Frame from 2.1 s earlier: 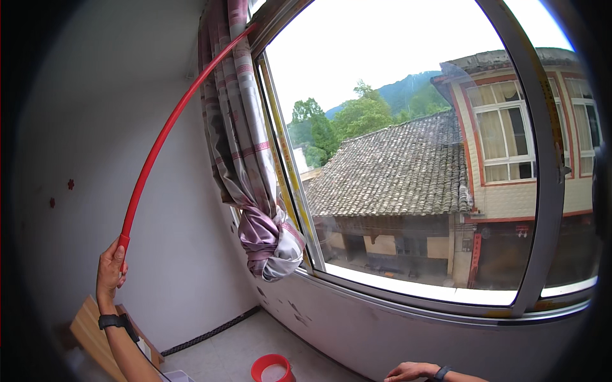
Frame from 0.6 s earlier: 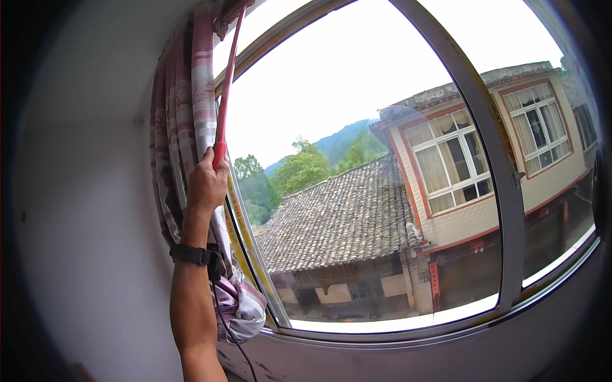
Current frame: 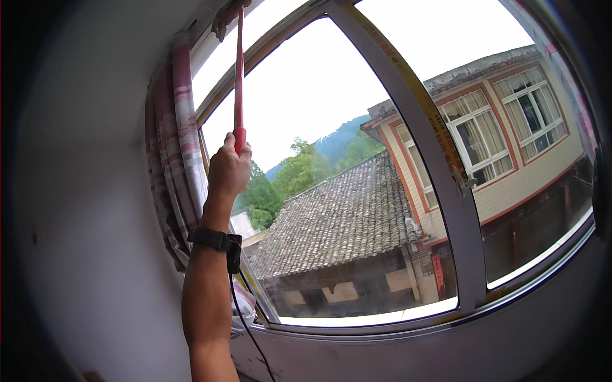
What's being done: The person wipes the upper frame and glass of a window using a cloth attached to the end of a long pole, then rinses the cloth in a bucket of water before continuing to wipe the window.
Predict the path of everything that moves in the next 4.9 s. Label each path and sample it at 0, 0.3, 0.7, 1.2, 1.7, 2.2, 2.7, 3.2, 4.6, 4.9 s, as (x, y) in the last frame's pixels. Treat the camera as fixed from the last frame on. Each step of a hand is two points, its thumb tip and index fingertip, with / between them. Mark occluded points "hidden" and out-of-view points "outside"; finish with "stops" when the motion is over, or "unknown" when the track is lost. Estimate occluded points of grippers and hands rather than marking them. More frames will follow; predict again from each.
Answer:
red long-handled broom: (239, 72) (248, 95) (176, 189) (171, 245) (158, 248) (190, 329) outside outside (134, 258) (129, 250)
gray cleaning cloth: (226, 17) (240, 16) (195, 62) (144, 128) (123, 168) (189, 225) (176, 326) (138, 333) (126, 225) (134, 222)
left hand: (247, 142)/(238, 139) (249, 188)/(231, 172) (162, 329)/(149, 298) (174, 339)/(168, 317) outside/(193, 368) unknown
right hand: outside outside (285, 274)/(280, 263) (178, 188)/(184, 193) (153, 276)/(159, 282) (191, 361)/(189, 370) outside outside (136, 275)/(139, 271) (178, 264)/(189, 257)

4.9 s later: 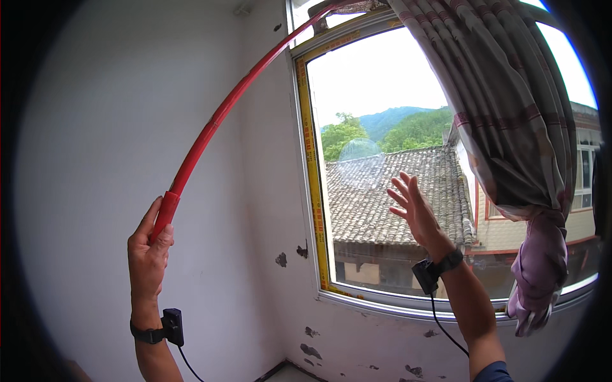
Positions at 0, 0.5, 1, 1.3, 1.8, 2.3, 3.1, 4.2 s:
red long-handled broom: (228, 103) (253, 109) (279, 69) (259, 95) (234, 114) (302, 75) (374, 15) outside
gray cleaning cloth: (339, 10) (344, 9) (292, 20) (291, 33) (332, 32) (307, 14) outside hidden
knotted gray and purple curtain: (512, 138) (518, 130) (513, 129) (517, 128) (569, 128) hidden hidden hidden
left hand: (170, 225)/(161, 200) (205, 215)/(198, 198) (271, 121)/(266, 116) (234, 161)/(227, 146) (167, 232)/(161, 211) (291, 147)/(280, 128) (357, 70)/(347, 48) (407, 40)/(395, 39)
right hand: (414, 180)/(401, 175) (516, 210)/(544, 171) (455, 254)/(460, 244) (536, 193)/(539, 180) (585, 156)/(588, 145) unknown

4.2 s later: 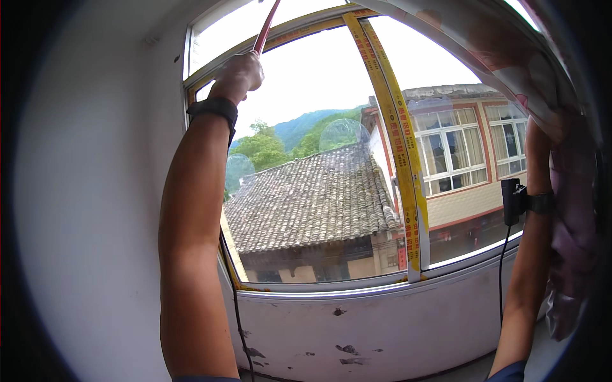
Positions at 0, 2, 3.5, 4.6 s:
red long-handled broom: (269, 21) (161, 90) (236, 193) (191, 259)
gray cleaning cloth: hidden (193, 52) hidden (229, 126)
knotted gray and purple curtain: (535, 86) (487, 119) (353, 172) (353, 172)
left hand: (250, 65)/(245, 65) (136, 146)/(135, 140) (228, 293)/(219, 266) outside
right hand: (533, 96)/(538, 91) (505, 145)/(513, 135) (245, 187)/(256, 182) (175, 355)/(184, 359)

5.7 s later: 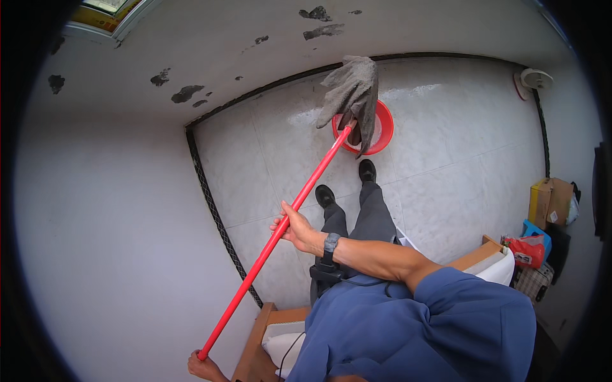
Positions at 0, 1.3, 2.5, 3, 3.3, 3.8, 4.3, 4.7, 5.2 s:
red long-handled broom: (292, 212) (304, 150) (191, 108) (166, 84) (180, 98) (135, 127) (128, 143) (119, 129) (392, 83)
gray cleaning cloth: (352, 94) (347, 125) stops
left hand: (200, 354)/(200, 354) (182, 329)/(180, 333) (182, 97)/(184, 100) (148, 73)/(147, 72) (155, 85)/(152, 87) (109, 120)/(112, 122) (113, 132)/(114, 133) (93, 121)/(93, 124) (107, 111)/(97, 130)
right hand: (281, 203)/(278, 216) (269, 175)/(260, 191) (386, 114)/(384, 118) (374, 143)/(374, 149) (374, 153)/(374, 159) (381, 147)/(380, 152) (372, 144)/(373, 150) (373, 150)/(374, 158) (366, 153)/(367, 159)

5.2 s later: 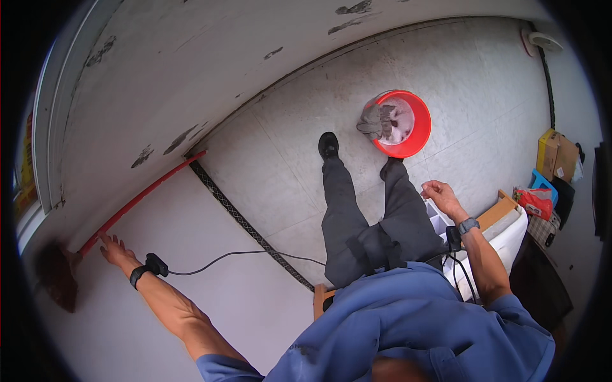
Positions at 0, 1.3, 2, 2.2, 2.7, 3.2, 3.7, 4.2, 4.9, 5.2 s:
gray cleaning cloth: (378, 121) (380, 120) (406, 159) (398, 156) (344, 107) (385, 145) (376, 129) (407, 162) (387, 137) (401, 155)
left hand: (100, 227)/(102, 245) (397, 124)/(398, 106) (438, 159)/(432, 151) (425, 143)/(417, 138) (364, 108)/(354, 95) (419, 147)/(411, 146) (390, 115)/(380, 106) (431, 161)/(425, 159) (399, 129)/(390, 127) (426, 162)/(427, 151)
right hand: (424, 187)/(422, 188) (436, 150)/(420, 149) (420, 151)/(413, 145) (410, 152)/(402, 148) (419, 136)/(404, 142) (411, 140)/(403, 135) (421, 146)/(412, 148) (426, 146)/(416, 143) (425, 143)/(408, 149) (417, 144)/(408, 143)

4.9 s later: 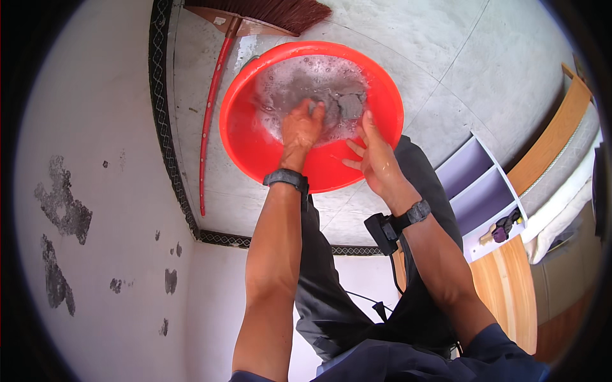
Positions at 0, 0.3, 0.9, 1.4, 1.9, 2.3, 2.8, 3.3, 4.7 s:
gray cleaning cloth: (333, 107) (343, 151) (335, 133) (331, 165) (310, 155) (310, 174) (316, 165) (322, 156) (332, 115)
left hand: (323, 105)/(311, 107) (358, 192)/(352, 166) (318, 163)/(299, 143) (354, 220)/(349, 197) (283, 129)/(275, 117) (314, 135)/(312, 134) (292, 127)/(323, 105) (334, 126)/(333, 122) (199, 121)/(199, 120)
right hand: (370, 113)/(362, 120) (353, 129)/(342, 129) (355, 126)/(333, 125) (337, 124)/(316, 138) (328, 151)/(303, 155) (314, 171)/(296, 169) (324, 165)/(300, 174) (308, 173)/(305, 170) (322, 142)/(341, 124)

